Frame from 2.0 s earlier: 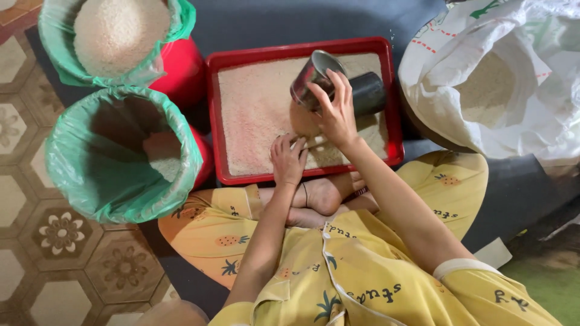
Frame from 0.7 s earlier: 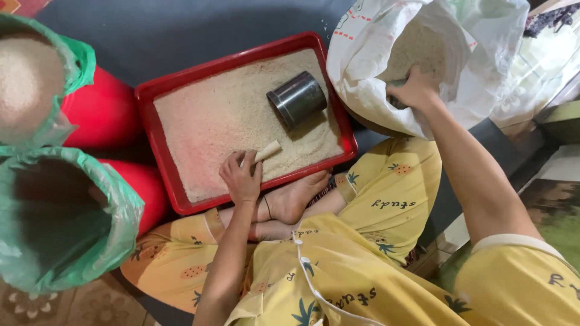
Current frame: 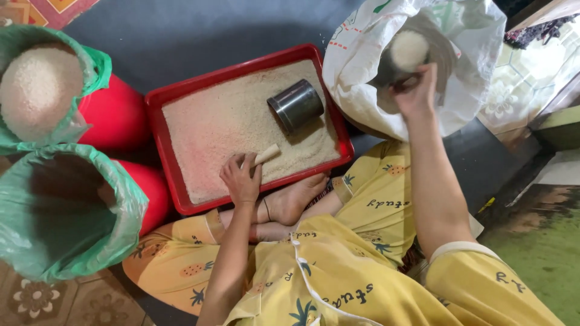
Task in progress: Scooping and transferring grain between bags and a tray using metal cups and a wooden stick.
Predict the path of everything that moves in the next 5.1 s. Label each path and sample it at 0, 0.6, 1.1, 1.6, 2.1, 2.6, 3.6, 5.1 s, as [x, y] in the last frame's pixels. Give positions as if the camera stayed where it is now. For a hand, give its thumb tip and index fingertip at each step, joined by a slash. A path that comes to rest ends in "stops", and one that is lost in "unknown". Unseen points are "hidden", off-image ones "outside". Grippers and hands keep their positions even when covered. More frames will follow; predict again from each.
small shiny steel cup: [402, 58] [346, 43] [263, 88] [257, 96] [451, 48] [388, 78] [380, 82] [374, 86]
pale wooden stick: [258, 158] [261, 159] [240, 166] [232, 171] [233, 172] [249, 168] stops
left hand: [262, 164]/[255, 154] [263, 164]/[254, 154] [243, 171]/[237, 160] [240, 175]/[236, 164] [249, 178]/[240, 167] [262, 170]/[250, 159] stops
right hand: [419, 64]/[418, 71] [383, 37]/[353, 18] [262, 117]/[262, 83] [267, 127]/[245, 115] [429, 66]/[476, 38] [377, 94]/[381, 57] [379, 90]/[366, 63] [396, 100]/[368, 91]

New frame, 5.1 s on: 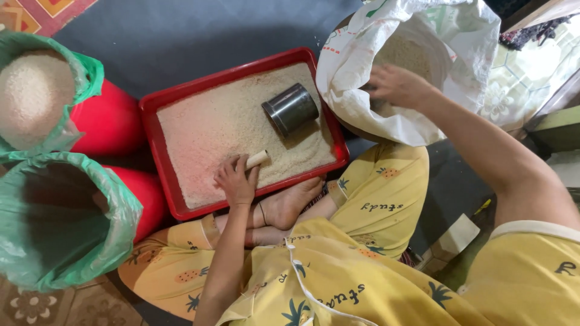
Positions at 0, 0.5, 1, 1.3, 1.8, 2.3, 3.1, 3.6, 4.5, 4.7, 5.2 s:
small shiny steel cup: [370, 86] [383, 77] [378, 77] [406, 62] [298, 78] [241, 105] [242, 128] [250, 129] stops
pale wooden stick: [246, 164] [246, 164] [246, 163] [248, 163] [255, 165] [256, 166] [218, 150] [186, 181] [185, 166] stops
left hand: [261, 167]/[249, 157] [261, 166]/[248, 156] [260, 166]/[246, 157] [259, 167]/[246, 158] [264, 169]/[254, 158] [261, 169]/[255, 159] [218, 161]/[203, 160] [196, 140]/[179, 138] [320, 111]/[308, 82] [285, 189]/[263, 162] [314, 247]/[315, 238]
right hand: [392, 99]/[364, 90] [369, 94]/[384, 66] [386, 73]/[391, 73] [430, 63]/[428, 74] [322, 86]/[317, 67] [252, 130]/[242, 102] [265, 158]/[243, 148] [346, 143]/[359, 130] [342, 151]/[349, 137] [325, 168]/[324, 152] [322, 170]/[317, 150]

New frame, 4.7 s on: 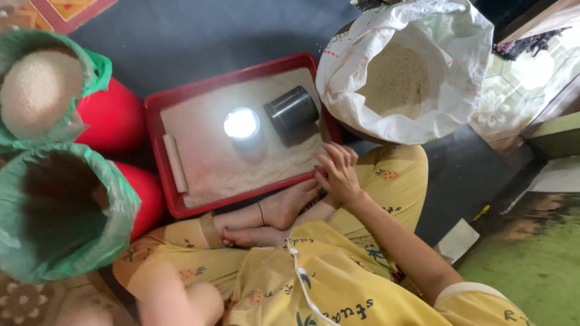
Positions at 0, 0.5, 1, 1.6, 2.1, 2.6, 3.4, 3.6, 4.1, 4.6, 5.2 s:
small shiny steel cup: [242, 128] [242, 128] [242, 128] [231, 118] [217, 155] [210, 154] [201, 120] [208, 111] [225, 126] [222, 132] [222, 132]
large dark metal cup: [292, 112] [292, 112] [292, 112] [283, 117] [279, 116] [288, 120] [283, 127] [284, 132] [267, 102] [243, 93] [302, 134]
left hand: [262, 187]/[239, 157] [297, 250]/[299, 240] [300, 188]/[299, 173] [254, 131]/[212, 97] [246, 165]/[236, 130] [207, 151]/[195, 153] [212, 119]/[204, 120] [227, 112]/[228, 113] [248, 139]/[236, 131] [180, 177]/[174, 175] [176, 172]/[177, 174]
right hand: [313, 170]/[314, 154] [312, 172]/[307, 152] [304, 146]/[305, 128] [282, 143]/[276, 115] [276, 142]/[269, 118] [271, 143]/[293, 114] [278, 132]/[305, 117] [281, 137]/[307, 121] [256, 134]/[273, 100] [248, 128]/[237, 105] [312, 136]/[324, 137]

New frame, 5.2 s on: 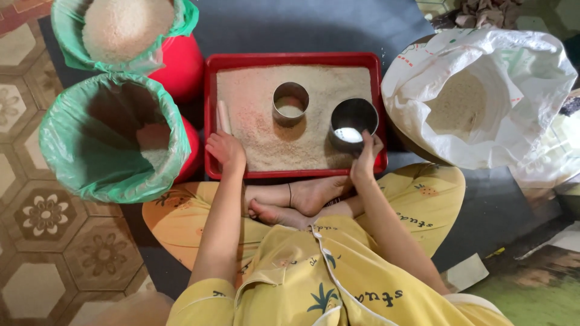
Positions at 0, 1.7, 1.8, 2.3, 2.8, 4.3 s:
small shiny steel cup: [290, 104] [290, 104] [290, 104] [292, 92] [263, 94] [82, 182]
pale wooden stick: [225, 125] [296, 137] [296, 138] [294, 158] stops
left hand: [223, 132]/[222, 134] [292, 141]/[292, 129] [292, 140]/[291, 128] [313, 109]/[275, 74] [287, 107]/[240, 79] [99, 202]/[45, 157]
right hand: [366, 128]/[375, 132] outside [488, 311]/outside [513, 313]/outside unknown

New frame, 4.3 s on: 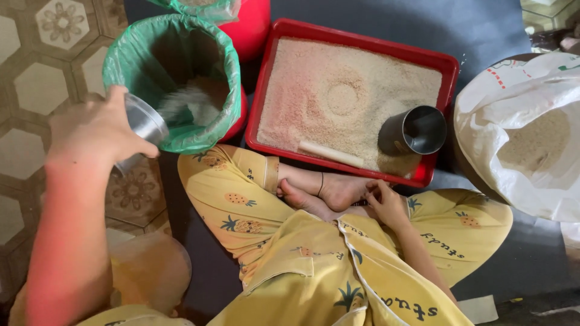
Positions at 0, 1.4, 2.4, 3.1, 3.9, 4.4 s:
small shiny steel cup: [140, 129] [327, 109] [348, 85] [354, 99] stops
large dark metal cup: [413, 131] [390, 118] [411, 109] [414, 62] [408, 134] [416, 140]
pale wooden stick: [331, 154] [331, 154] [331, 154] [335, 156] [329, 154] [357, 76]
left hand: [150, 152]/[112, 96] [329, 99]/[317, 97] [361, 101]/[359, 98] [340, 152]/[341, 142] [333, 157]/[332, 146] [357, 82]/[358, 69]
right hand: [368, 196]/[369, 187] [389, 122]/[416, 109] [406, 115]/[438, 103] [390, 91]/[406, 69] [422, 144]/[430, 146] [431, 146]/[441, 158]

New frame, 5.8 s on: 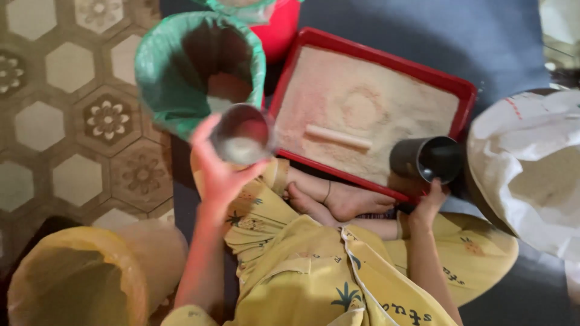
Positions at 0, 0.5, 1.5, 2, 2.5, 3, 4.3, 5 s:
small shiny steel cup: [243, 136] [148, 120] [194, 88] [370, 102] [349, 110] [354, 106] [373, 107] [371, 109]
large dark metal cup: [428, 160] [421, 158] [425, 157] [426, 135] [408, 123] [428, 123] [442, 98] [431, 114]
left hand: [274, 156]/[217, 113] [181, 139]/[121, 97] [201, 115]/[192, 44] [381, 104]/[352, 84] [354, 108]/[343, 101] [365, 101]/[355, 98] [374, 127]/[376, 113] [342, 144]/[346, 131]
right hand: [440, 172]/[441, 178] [433, 172]/[434, 176] [438, 178]/[434, 173] [426, 134]/[451, 139] [402, 122]/[435, 118] [397, 129]/[438, 111] [405, 125]/[447, 95] [415, 125]/[456, 113]

